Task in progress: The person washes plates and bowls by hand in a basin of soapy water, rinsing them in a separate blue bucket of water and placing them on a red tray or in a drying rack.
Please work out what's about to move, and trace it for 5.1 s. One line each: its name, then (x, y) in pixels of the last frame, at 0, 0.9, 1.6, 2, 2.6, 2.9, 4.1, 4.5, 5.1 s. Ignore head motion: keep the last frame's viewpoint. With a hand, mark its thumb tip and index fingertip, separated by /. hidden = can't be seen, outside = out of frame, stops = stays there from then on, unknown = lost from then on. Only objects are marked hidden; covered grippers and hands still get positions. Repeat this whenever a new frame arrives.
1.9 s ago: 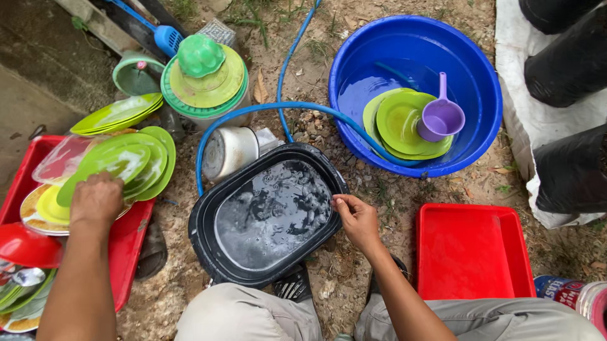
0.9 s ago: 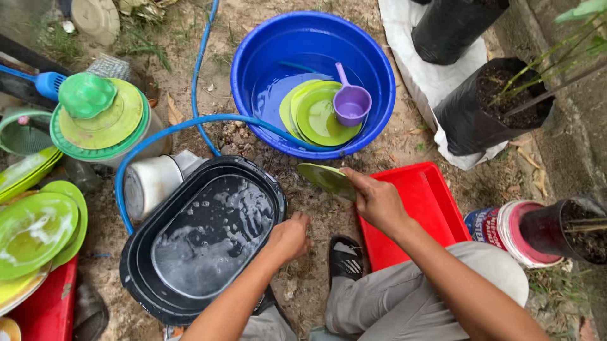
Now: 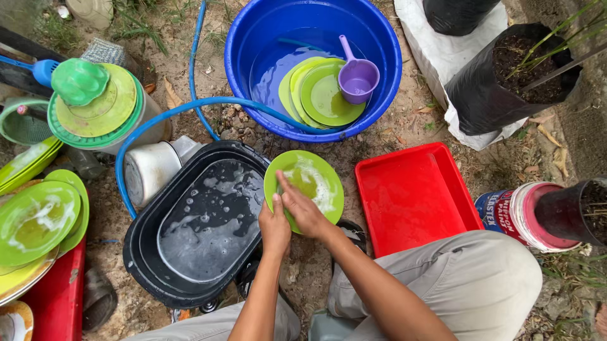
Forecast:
green plastic plate: (305, 189) (299, 182) (303, 196) (316, 176) (313, 189) (295, 191) (231, 227) (226, 222) (218, 211)
left hand: (276, 197)/(279, 192) (282, 186)/(280, 182) (283, 191)/(283, 189) (278, 168)/(280, 171) (288, 197)/(294, 192) (270, 187)/(274, 184) (191, 213)/(207, 214) (194, 211)/(209, 209) (180, 196)/(194, 211)
right hand: (285, 195)/(282, 174) (312, 189)/(304, 176) (319, 184)/(321, 172) (338, 178)/(332, 175) (289, 195)/(287, 169) (329, 182)/(333, 174) (205, 205)/(204, 194) (206, 224)/(204, 206) (230, 183)/(238, 191)

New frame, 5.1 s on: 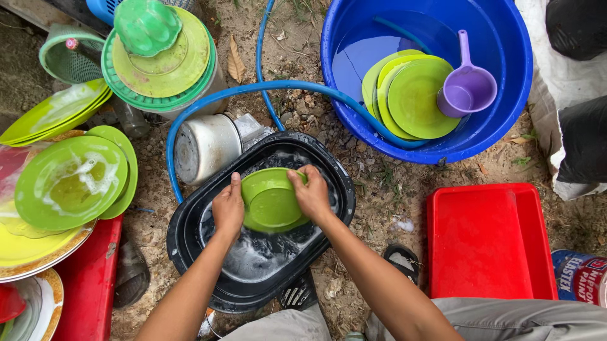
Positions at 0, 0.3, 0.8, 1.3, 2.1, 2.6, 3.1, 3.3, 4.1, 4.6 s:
green plastic plate: (274, 200) (273, 219) (270, 214) (273, 211) (279, 210) (286, 203) (272, 200) (268, 191) (267, 213) (269, 207)
left hand: (236, 176)/(246, 194) (244, 198)/(259, 201) (233, 195)/(244, 206) (237, 191)/(247, 200) (253, 186)/(257, 191) (255, 180)/(260, 194) (235, 178)/(249, 185) (228, 172)/(242, 184) (235, 190)/(243, 201) (236, 185)/(246, 196)
right hand: (293, 172)/(298, 181) (272, 241)/(273, 230) (244, 208)/(247, 186) (247, 214)/(252, 189) (269, 176)/(275, 162) (262, 189)/(260, 171) (277, 231)/(266, 208) (287, 214)/(281, 203) (245, 201)/(249, 183) (251, 222)/(256, 198)

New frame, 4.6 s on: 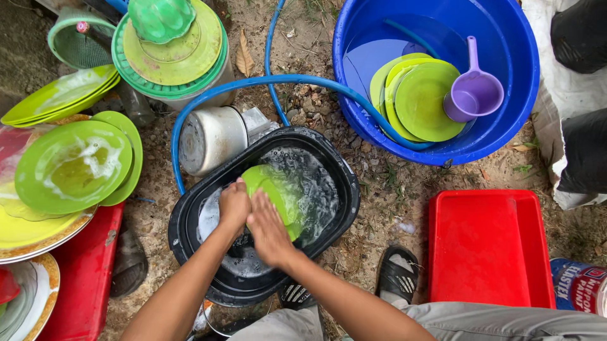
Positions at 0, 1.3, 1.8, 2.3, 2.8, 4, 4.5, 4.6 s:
green plastic plate: (271, 203) (274, 204) (269, 200) (270, 190) (270, 207) (283, 191) (269, 200) (268, 213)
left hand: (238, 179)/(248, 191) (239, 178)/(247, 185) (231, 180)/(242, 190) (217, 173)/(240, 179) (233, 186)/(251, 190) (235, 185)/(251, 191) (232, 186)/(242, 190) (236, 189)/(244, 194)
right hand: (253, 217)/(258, 193) (254, 188)/(258, 168) (262, 224)/(271, 199) (295, 183)/(296, 177) (250, 217)/(238, 198) (308, 183)/(317, 169) (250, 212)/(253, 184) (253, 194)/(260, 174)

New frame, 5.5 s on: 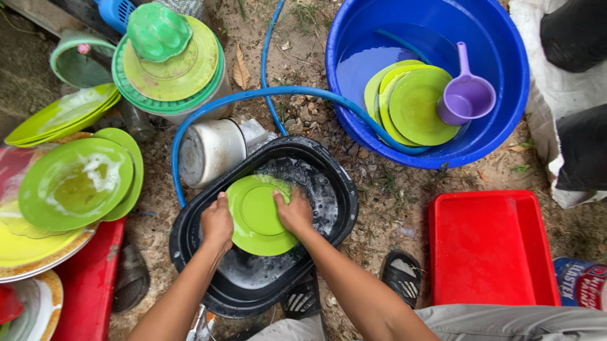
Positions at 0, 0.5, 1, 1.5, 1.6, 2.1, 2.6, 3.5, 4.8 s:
green plastic plate: (264, 214) (248, 218) (280, 200) (327, 171) (384, 124) (406, 101) (411, 110) stops
green plastic plate: (76, 184) (76, 184) (76, 184) (76, 184) (76, 184) (76, 184) (67, 184) (15, 181) outside
left hand: (222, 194)/(234, 199) (222, 193)/(241, 190) (247, 215)/(256, 225) (253, 213)/(247, 209) (253, 212)/(248, 204) (209, 185)/(200, 188) (82, 211)/(86, 215) (2, 209)/outside (3, 207)/(4, 208)
right hand: (275, 192)/(295, 184) (269, 250)/(253, 228) (283, 231)/(276, 229) (375, 195)/(355, 181) (412, 163)/(401, 147) (388, 130)/(391, 113) (365, 143)/(373, 135) (363, 151)/(373, 133) (365, 152)/(376, 130)

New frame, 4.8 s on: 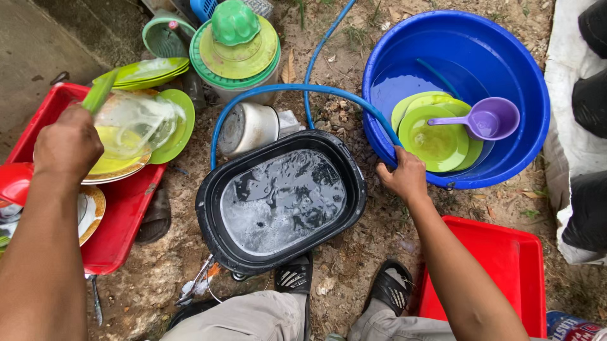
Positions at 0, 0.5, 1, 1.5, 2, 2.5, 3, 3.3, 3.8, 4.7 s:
green plastic plate: (99, 93) (104, 89) (263, 179) (286, 204) (288, 200) (275, 203) (281, 202) (271, 193) (282, 195) (275, 206)
left hand: (89, 129)/(89, 130) (98, 128)/(100, 129) (242, 181)/(240, 187) (257, 197)/(262, 203) (253, 198)/(258, 201) (244, 197)/(248, 202) (256, 200)/(264, 197) (242, 189)/(248, 187) (245, 187)/(255, 183) (256, 195)/(266, 193)
right hand: (380, 163)/(395, 147) (380, 165)/(397, 146) (321, 194)/(323, 191) (264, 201)/(266, 188) (254, 202)/(256, 186) (300, 186)/(311, 177) (271, 194)/(283, 178) (274, 222)/(280, 203) (314, 185)/(316, 172) (267, 200)/(282, 182)

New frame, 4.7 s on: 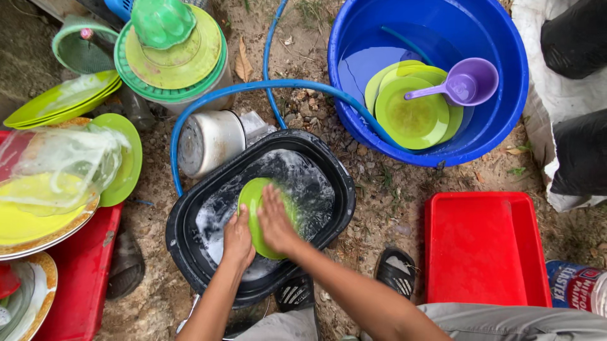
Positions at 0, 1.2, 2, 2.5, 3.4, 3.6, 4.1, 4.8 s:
green plastic plate: (267, 218) (270, 220) (274, 229) (274, 222) (274, 209) (265, 212) (283, 218) (273, 191)
left hand: (243, 209)/(253, 204) (251, 210)/(261, 211) (268, 209)/(275, 210) (252, 203)/(262, 204) (242, 199)/(254, 197) (233, 207)/(248, 201) (251, 217)/(263, 209) (230, 197)/(243, 194)
right hand: (257, 211)/(268, 188) (271, 189)/(278, 175) (294, 177)/(290, 181) (278, 189)/(286, 175) (282, 175)/(293, 161) (276, 204)/(297, 191) (257, 198)/(268, 185) (296, 203)/(282, 187)

